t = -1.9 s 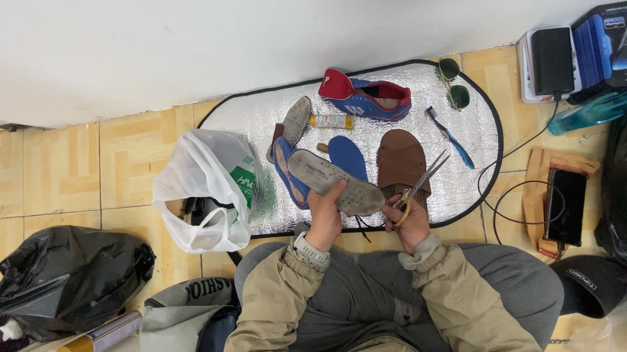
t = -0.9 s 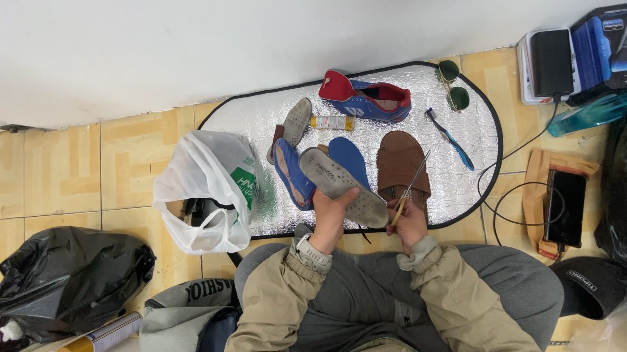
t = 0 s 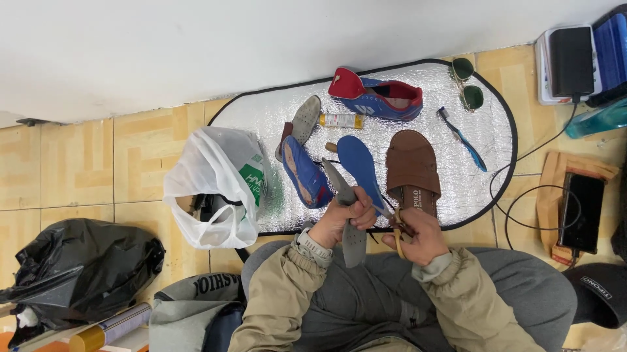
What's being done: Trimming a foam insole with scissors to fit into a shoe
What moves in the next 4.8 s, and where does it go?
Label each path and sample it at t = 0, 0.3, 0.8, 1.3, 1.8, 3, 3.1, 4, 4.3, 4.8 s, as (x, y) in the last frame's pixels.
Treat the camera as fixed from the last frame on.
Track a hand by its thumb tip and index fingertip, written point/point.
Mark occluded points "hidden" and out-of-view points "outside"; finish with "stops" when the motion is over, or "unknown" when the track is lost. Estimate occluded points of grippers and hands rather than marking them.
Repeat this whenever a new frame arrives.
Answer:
grey perforated foam insole: (349, 210) (347, 209) (345, 210) (343, 208) (341, 206) (345, 202) (346, 199) (340, 193) stops
gold-handled scissors: (392, 220) (387, 228) (386, 227) (388, 225) (387, 223) (390, 201) (393, 200) (388, 201) stops
left hand: (362, 201)/(364, 203) (361, 209)/(360, 212) (359, 212)/(359, 213) (363, 210)/(356, 211) (361, 208)/(355, 209) (363, 189)/(358, 196) (364, 185)/(357, 190) (355, 187)/(359, 183) stops
right hand: (380, 237)/(395, 227) (383, 240)/(407, 241) (383, 239)/(407, 240) (390, 232)/(408, 237) (389, 230)/(408, 237) (376, 212)/(381, 230) (378, 211)/(382, 229) (374, 210)/(378, 228) stops

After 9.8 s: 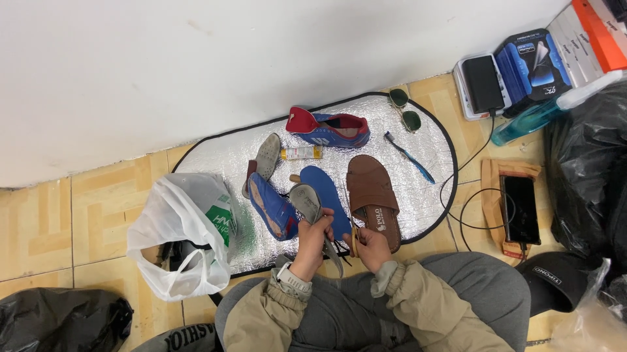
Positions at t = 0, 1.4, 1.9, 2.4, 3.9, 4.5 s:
grey perforated foam insole: (315, 221) (220, 256) outside (319, 282) (340, 214) (349, 211)
gold-handled scissors: (353, 221) (401, 218) hidden hidden (372, 199) (392, 191)
left hand: (329, 218)/(332, 213) (222, 235)/(225, 234) outside (327, 280)/(324, 265) (347, 205)/(338, 199) (332, 195)/(335, 199)
right hand: (341, 235)/(352, 252) (389, 234)/(390, 233) unknown

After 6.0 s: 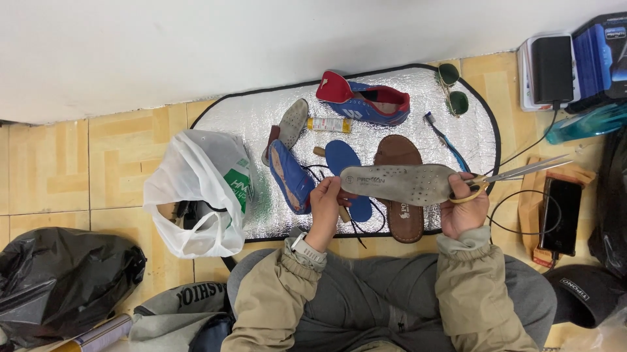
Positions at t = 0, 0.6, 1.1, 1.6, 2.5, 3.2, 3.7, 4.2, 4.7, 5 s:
grey perforated foam insole: (400, 184) (377, 221) (363, 211) (356, 208) (349, 197) (348, 195) (340, 197) stops
gold-handled scissors: (493, 179) (438, 176) (411, 198) (386, 212) (399, 199) (397, 200) (399, 201) (386, 209) (380, 208) (380, 208)
left hand: (336, 179)/(346, 182) (385, 212)/(383, 207) (359, 195)/(354, 184) (357, 187)/(349, 180) (339, 180)/(332, 176) (363, 193)/(349, 180) (353, 187)/(341, 179) (353, 190)/(339, 180) stops
right hand: (454, 177)/(463, 178) (408, 192)/(410, 186) (407, 216)/(404, 215) (383, 223)/(383, 223) (384, 219)/(388, 208) (382, 220)/(385, 210) (392, 223)/(403, 213) (391, 225)/(402, 219) (388, 225)/(397, 217) (387, 224)/(395, 219)

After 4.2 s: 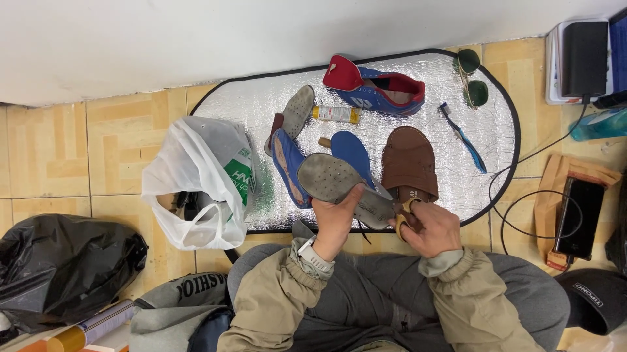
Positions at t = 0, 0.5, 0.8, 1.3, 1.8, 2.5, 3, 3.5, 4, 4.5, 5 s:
grey perforated foam insole: (345, 190) (342, 190) (341, 190) (341, 190) (342, 191) (342, 191) (343, 191) (345, 191) (390, 226) (357, 177) (357, 193)
gold-handled scissors: (394, 206) (387, 205) (386, 205) (389, 203) (385, 201) (384, 200) (387, 199) (400, 190) (394, 187) (400, 184) (393, 189)
left hand: (361, 185)/(347, 174) (358, 187)/(346, 176) (357, 188)/(345, 176) (357, 187)/(344, 175) (358, 189)/(347, 178) (358, 190)/(347, 178) (359, 189)/(347, 177) (354, 188)/(348, 178) (374, 225)/(382, 213) (358, 187)/(352, 177) (359, 182)/(358, 182)
right hand: (398, 223)/(410, 218) (394, 223)/(404, 215) (393, 221)/(402, 217) (393, 219)/(401, 212) (390, 221)/(402, 208) (390, 214)/(401, 209) (394, 214)/(403, 211) (397, 212)/(411, 206) (397, 208)/(418, 198) (399, 205)/(413, 193) (385, 201)/(391, 214)

